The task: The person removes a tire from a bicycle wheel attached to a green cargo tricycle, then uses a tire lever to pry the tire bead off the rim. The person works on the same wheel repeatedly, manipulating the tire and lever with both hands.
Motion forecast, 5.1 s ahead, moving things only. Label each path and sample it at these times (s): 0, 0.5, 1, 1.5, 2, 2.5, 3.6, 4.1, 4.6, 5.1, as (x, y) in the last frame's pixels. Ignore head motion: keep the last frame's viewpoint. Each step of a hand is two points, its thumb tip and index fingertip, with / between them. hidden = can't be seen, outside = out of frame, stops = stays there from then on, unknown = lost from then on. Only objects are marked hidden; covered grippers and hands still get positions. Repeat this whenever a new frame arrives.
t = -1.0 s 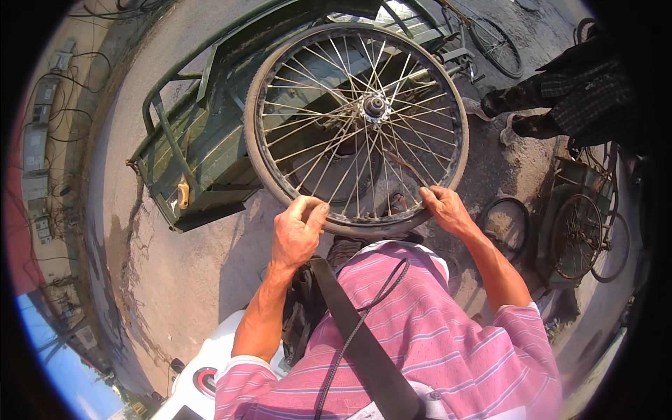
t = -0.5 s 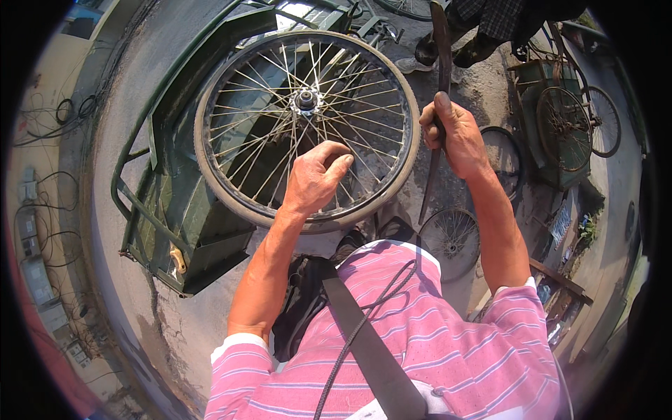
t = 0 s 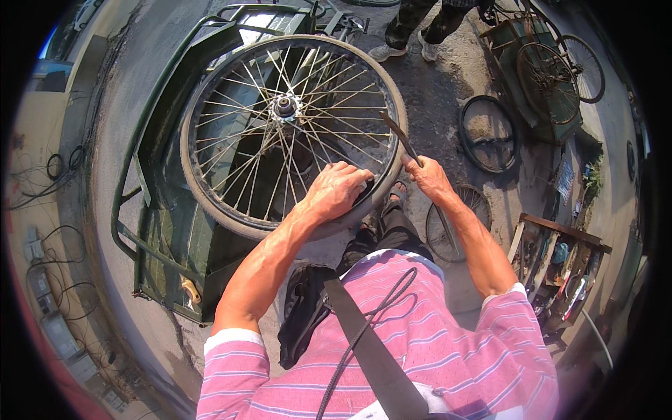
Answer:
spoked tricycle wheel with worn tire: (292, 130) (293, 129) (296, 127) (296, 127) (298, 123) (301, 126) (303, 126) (306, 119) (305, 119) (300, 123)
long metal tire lever: (422, 170) (413, 157) (409, 142) (407, 132) (401, 124) (401, 118) (400, 119) (432, 117) (440, 129) (410, 129)
left hand: (362, 188)/(368, 178) (379, 158)/(381, 150) (380, 147)/(381, 141) (383, 135)/(383, 132) (379, 128)/(380, 125) (378, 122)/(378, 119) (380, 127)/(376, 127) (354, 97)/(351, 88) (368, 109)/(368, 103) (380, 116)/(380, 112)
right hand: (403, 156)/(411, 173) (397, 131)/(399, 152) (397, 118)/(394, 138) (395, 111)/(394, 132) (389, 103)/(387, 124) (387, 97)/(388, 118) (385, 98)/(388, 117) (420, 95)/(420, 118) (425, 116)/(430, 136) (396, 113)/(391, 132)

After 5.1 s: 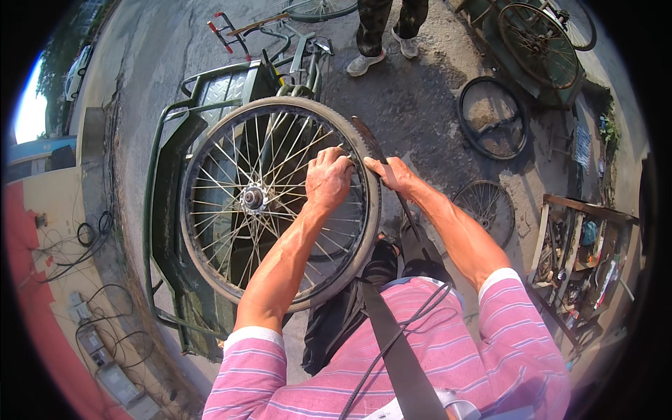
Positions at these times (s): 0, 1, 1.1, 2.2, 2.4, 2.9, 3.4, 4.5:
long metal tire lever: (387, 170) (380, 162) (380, 162) (374, 146) (414, 155) (469, 233) (435, 319) (468, 285)
left hand: (351, 169)/(349, 164) (348, 164)/(342, 158) (348, 164)/(342, 158) (324, 158)/(319, 151) (326, 155)/(320, 148) (309, 143)/(305, 141) (307, 132)/(302, 130) (418, 330)/(417, 327)
right hand: (367, 160)/(370, 176) (359, 148)/(359, 163) (359, 148)/(358, 163) (353, 133)/(362, 148) (395, 133)/(394, 152) (467, 242)/(471, 248) (429, 315)/(429, 319) (463, 289)/(466, 290)

